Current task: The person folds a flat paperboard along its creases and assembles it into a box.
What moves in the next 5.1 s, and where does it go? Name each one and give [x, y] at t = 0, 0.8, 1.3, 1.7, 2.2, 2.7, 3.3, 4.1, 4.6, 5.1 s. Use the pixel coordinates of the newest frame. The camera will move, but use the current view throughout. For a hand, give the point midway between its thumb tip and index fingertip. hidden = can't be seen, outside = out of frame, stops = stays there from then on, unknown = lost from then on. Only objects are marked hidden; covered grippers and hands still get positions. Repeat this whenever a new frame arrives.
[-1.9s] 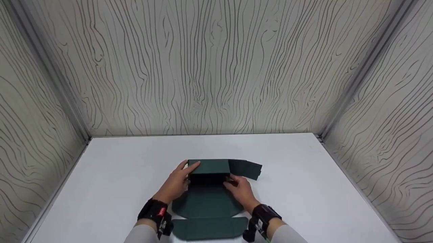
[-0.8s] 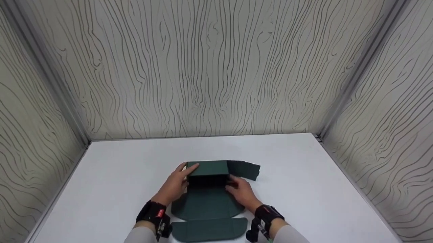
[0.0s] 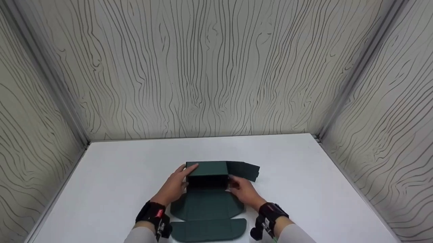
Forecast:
right hand: [233, 188] [242, 171] [244, 170] [243, 170] [240, 174] [238, 177] [233, 176] [233, 180] [229, 182] [227, 181]

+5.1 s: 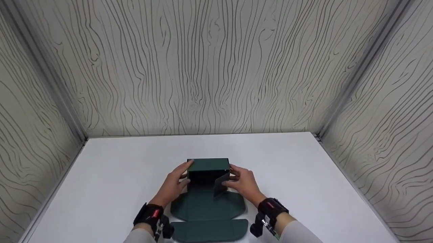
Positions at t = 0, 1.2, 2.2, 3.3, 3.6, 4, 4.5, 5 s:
right hand: [227, 179] [229, 177] [231, 176] [233, 176] [234, 182] stops

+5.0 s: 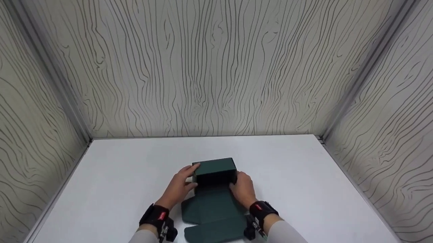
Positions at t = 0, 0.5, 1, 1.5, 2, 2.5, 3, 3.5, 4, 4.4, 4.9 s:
dark green paperboard box: [214, 190] [215, 188] [212, 180] [214, 174] [211, 168] [212, 164] stops
left hand: [204, 178] [200, 177] [193, 176] [200, 179] [207, 185] [211, 189] [209, 185] [199, 184] [203, 186] [203, 186] [191, 174]
right hand: [237, 187] [239, 186] [252, 163] [240, 155] [227, 164] [237, 158] [238, 161] [241, 156] [237, 171] [234, 178] [235, 177]

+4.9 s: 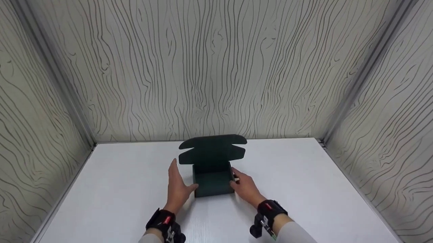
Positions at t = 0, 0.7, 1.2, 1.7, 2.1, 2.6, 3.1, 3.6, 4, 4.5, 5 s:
dark green paperboard box: [212, 167] [215, 167] [213, 167] [215, 166] [216, 167] [217, 167] [217, 168] [217, 170] [217, 173] [217, 176] [216, 176]
left hand: [192, 177] [191, 162] [195, 166] [198, 166] [201, 165] [204, 166] [205, 166] [205, 167] [205, 170] [205, 174] [203, 178]
right hand: [236, 180] [246, 158] [245, 160] [243, 161] [242, 161] [239, 162] [239, 162] [241, 163] [241, 165] [238, 169] [239, 175]

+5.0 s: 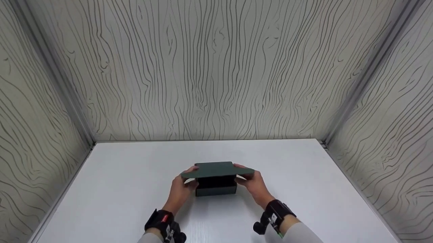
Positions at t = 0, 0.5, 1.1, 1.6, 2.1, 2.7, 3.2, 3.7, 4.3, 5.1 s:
left hand: [203, 179] [202, 184] [199, 190] [199, 195] [201, 198] [204, 200] [203, 198] [201, 190] [201, 178] [200, 176]
right hand: [239, 177] [240, 179] [242, 192] [244, 195] [242, 196] [245, 196] [244, 194] [244, 185] [240, 174] [241, 172]

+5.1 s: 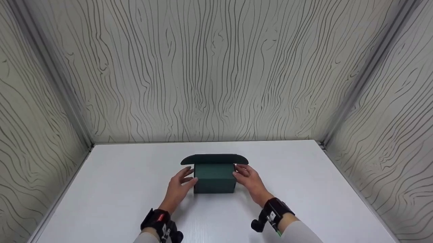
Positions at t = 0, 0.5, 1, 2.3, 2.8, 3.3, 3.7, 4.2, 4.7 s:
left hand: [200, 177] [193, 172] [192, 171] [196, 167] stops
right hand: [240, 174] [240, 171] [244, 167] [243, 165] [240, 165] stops

